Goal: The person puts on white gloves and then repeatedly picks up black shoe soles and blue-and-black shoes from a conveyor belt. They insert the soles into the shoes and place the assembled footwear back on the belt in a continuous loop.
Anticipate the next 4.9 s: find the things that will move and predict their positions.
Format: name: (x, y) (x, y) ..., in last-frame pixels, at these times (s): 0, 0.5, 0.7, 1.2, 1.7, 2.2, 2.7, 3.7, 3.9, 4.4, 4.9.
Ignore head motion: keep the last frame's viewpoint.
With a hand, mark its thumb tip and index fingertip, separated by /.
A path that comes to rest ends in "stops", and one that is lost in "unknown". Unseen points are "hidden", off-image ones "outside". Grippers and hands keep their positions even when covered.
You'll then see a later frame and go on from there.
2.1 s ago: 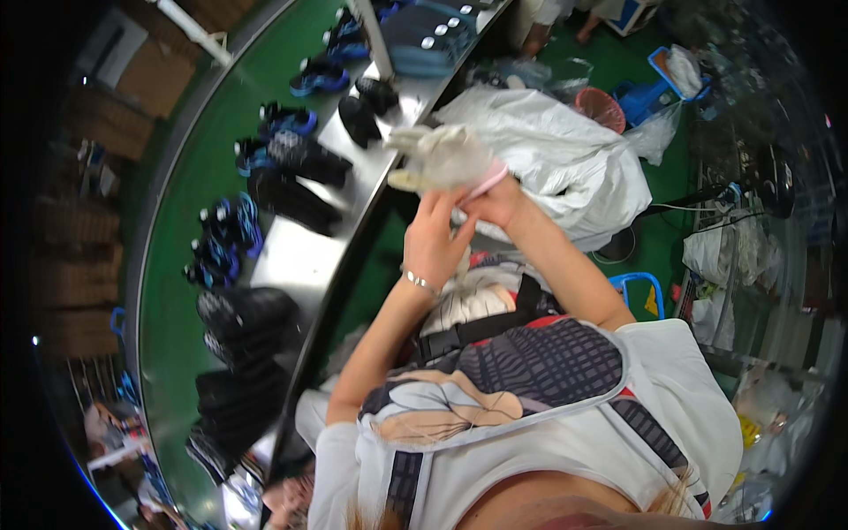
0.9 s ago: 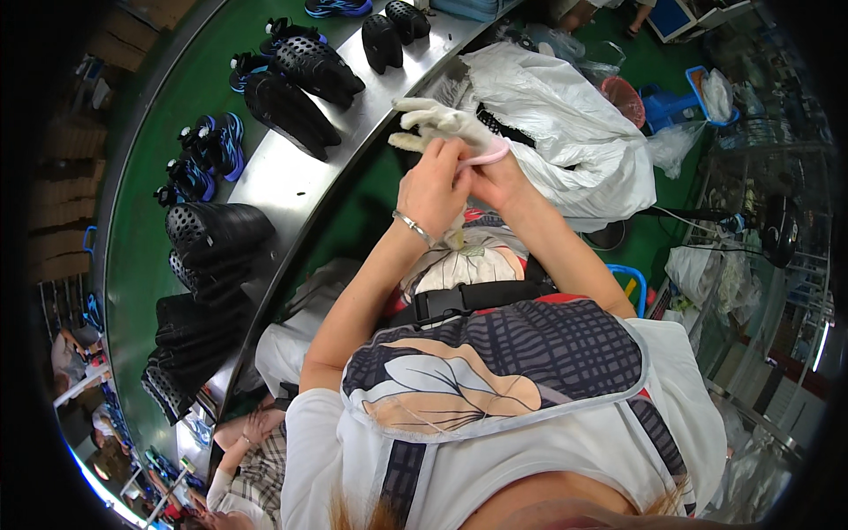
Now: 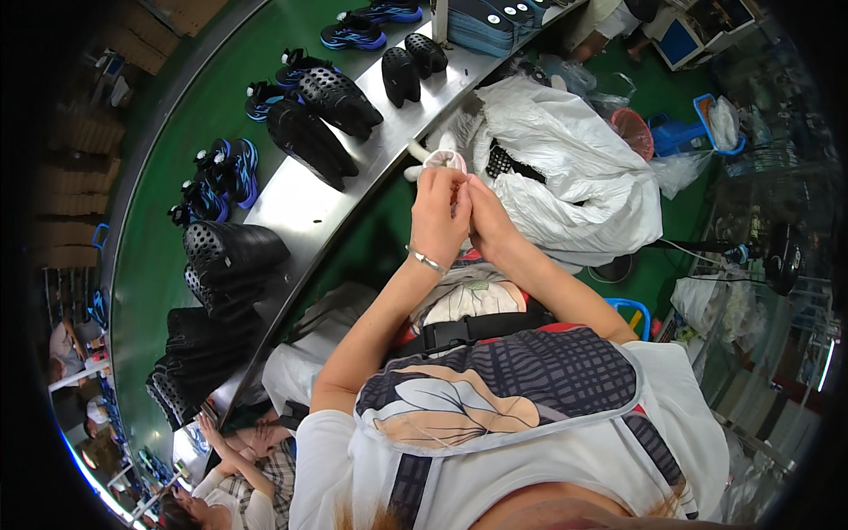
left hand: (465, 187)/(463, 178) (434, 168)/(442, 182) (400, 150)/(418, 163) (383, 120)/(402, 109) (411, 110)/(431, 115) (442, 79)/(497, 91) (437, 48)/(439, 15) unknown
right hand: (457, 181)/(448, 181) (454, 203)/(456, 192) (446, 210)/(451, 201) (417, 168)/(425, 151) (418, 168)/(422, 171) (448, 176)/(451, 183) (404, 136)/(420, 131) (339, 78)/(354, 60) (342, 154)/(356, 135) (445, 167)/(446, 137) (451, 193)/(450, 188)

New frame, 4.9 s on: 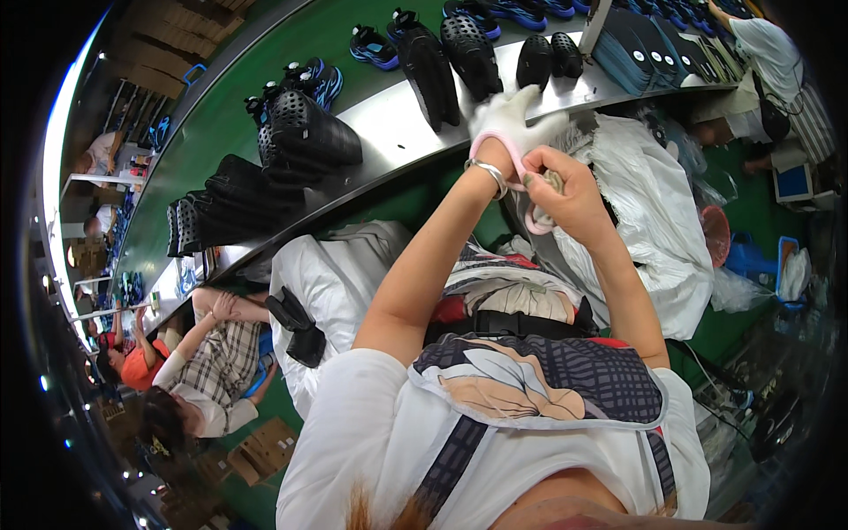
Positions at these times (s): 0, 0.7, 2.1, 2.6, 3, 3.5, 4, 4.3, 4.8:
black and blue sneaker: hidden (273, 104) (261, 104) (293, 80) (320, 53) stops
black and blue sneaker: hidden hidden (283, 104) (319, 81) (329, 18) stops
left hand: (557, 122)/(537, 86) (284, 95)/(282, 88) (287, 103)/(277, 104) (318, 95)/(310, 101) (397, 22)/(403, 6) outside outside outside (364, 7)/(349, 7)
right hand: (533, 172)/(534, 169) (400, 33)/(396, 30) (488, 32)/(488, 28) outside outside outside/(397, 1) outside outside outside

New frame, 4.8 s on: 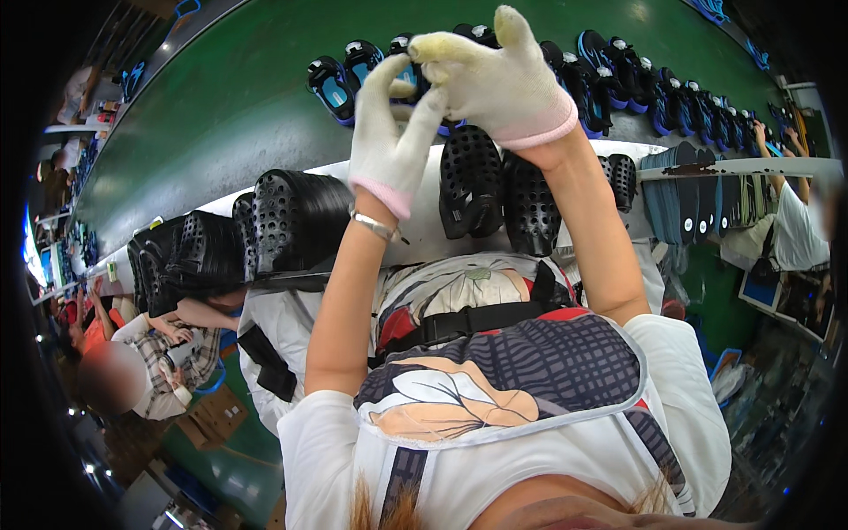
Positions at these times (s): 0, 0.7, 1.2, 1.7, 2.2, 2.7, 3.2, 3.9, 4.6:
black and blue sneaker: (333, 90) (333, 90) (333, 90) (315, 83) (309, 99) (368, 75) (389, 85) (358, 89) (358, 89)
black and blue sneaker: (363, 66) (363, 66) (363, 66) (351, 72) (351, 93) (414, 66) (375, 77) stops
black and blue sneaker: hidden hidden (464, 63) (464, 63) (461, 71) (512, 54) hidden hidden hidden
black perforated shoe insert: (470, 179) (470, 179) (470, 179) (470, 179) (470, 179) (470, 179) (470, 179) (470, 179) (436, 148)
left hand: (440, 100)/(409, 72) (517, 151)/(510, 124) (553, 147)/(550, 135) (337, 86)/(333, 94) (346, 108)/(328, 116) (414, 87)/(397, 94) (375, 58)/(377, 52) (369, 29)/(369, 22) (258, 139)/(269, 128)
right hand: (504, 18)/(435, 37) (495, 17)/(445, 5) outside (494, 71)/(504, 76) (478, 103)/(485, 95) (539, 86)/(544, 75) (583, 105)/(585, 97) (572, 152)/(570, 155) (467, 176)/(470, 148)

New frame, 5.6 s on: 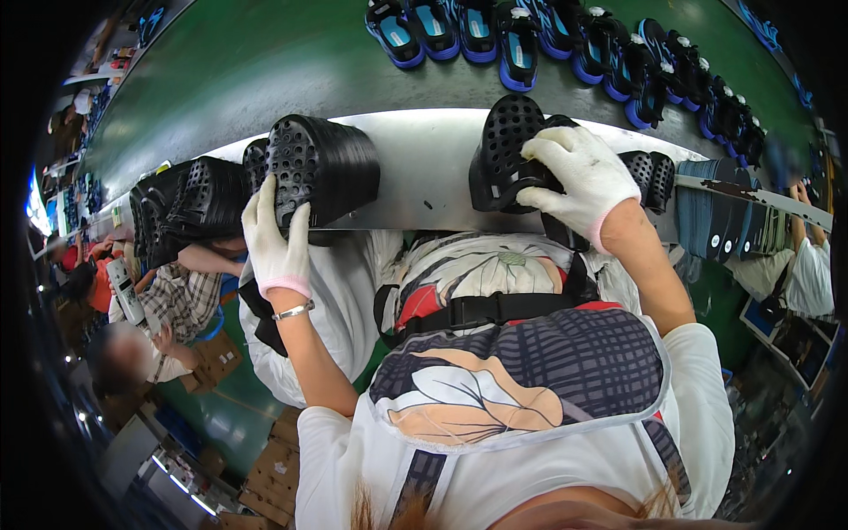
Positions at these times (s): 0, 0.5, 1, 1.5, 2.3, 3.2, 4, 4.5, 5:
black perforated shoe insert: (513, 146) (513, 150) (511, 145) (510, 152) (578, 115) (555, 159) (513, 150) (533, 141) (562, 153)
left hand: (303, 210)/(270, 177) (326, 179)/(302, 144) (470, 134)/(467, 115) (478, 127)/(479, 114) (507, 90)/(510, 85) (464, 46)/(526, 81) (436, 180)/(453, 167) (223, 231)/(230, 209) (186, 243)/(184, 218)
right hand: (529, 192)/(533, 151) (529, 196)/(532, 157) (515, 195)/(520, 162) (524, 201)/(529, 165) (648, 135)/(607, 112) (590, 226)/(574, 210) (552, 202)/(526, 172) (566, 195)/(550, 148) (554, 161)/(531, 138)

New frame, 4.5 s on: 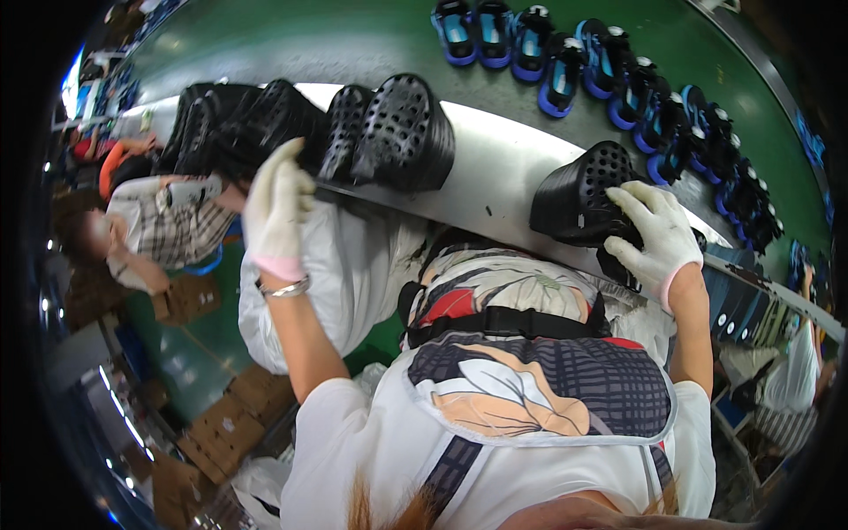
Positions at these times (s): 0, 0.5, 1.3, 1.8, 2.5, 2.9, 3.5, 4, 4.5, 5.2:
black and blue sneaker: (454, 30) (454, 30) (454, 30) (454, 30) (450, 25) (448, 22) (437, 23) (436, 15) (397, 29) hidden
black perforated shoe insert: (607, 185) (626, 200) stops
black perforated shoe insert: (199, 132) (204, 129) (333, 12) (452, 0) outside (456, 25) hidden hidden hidden hidden
left hand: (287, 162)/(297, 144) (223, 166)/(230, 139) (267, 110)/(262, 60) outside outside (456, 68)/(455, 52) (470, 58)/(466, 52) (466, 64)/(467, 55) (420, 78)/(418, 70) (354, 36)/(347, 26)
right hand: (621, 240)/(619, 196) (625, 208)/(610, 182) (333, 47)/(352, 45) (498, 27)/(464, 7) (419, 12)/(451, 26) (475, 36)/(503, 43) (448, 25)/(455, 24) (437, 36)/(440, 35) (400, 40)/(398, 39) (395, 54)/(415, 49)

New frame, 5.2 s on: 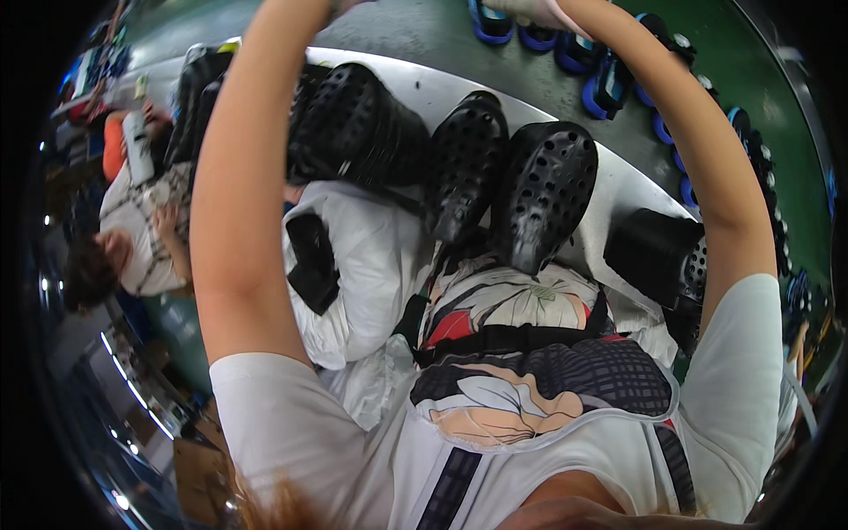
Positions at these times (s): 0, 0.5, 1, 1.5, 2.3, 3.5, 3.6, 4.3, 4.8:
double stack of black shoe inserts: (351, 126) (351, 126) (349, 129) (362, 126) (373, 145) (443, 206) (455, 218) (432, 270) (454, 319)
left hand: outside (267, 135)/(271, 115) (258, 137)/(301, 115) (332, 154)/(331, 126) (333, 132)/(352, 117) (344, 177)/(363, 172) (350, 183)/(367, 176) (332, 248)/(351, 236) (361, 288)/(381, 279)
right hand: (487, 2)/(502, 2) (421, 90)/(436, 77) (353, 99)/(401, 82) (345, 83)/(405, 84) (340, 117)/(384, 124) (411, 160)/(419, 164) (408, 165)/(417, 169) (373, 221)/(397, 231) (408, 265)/(425, 270)

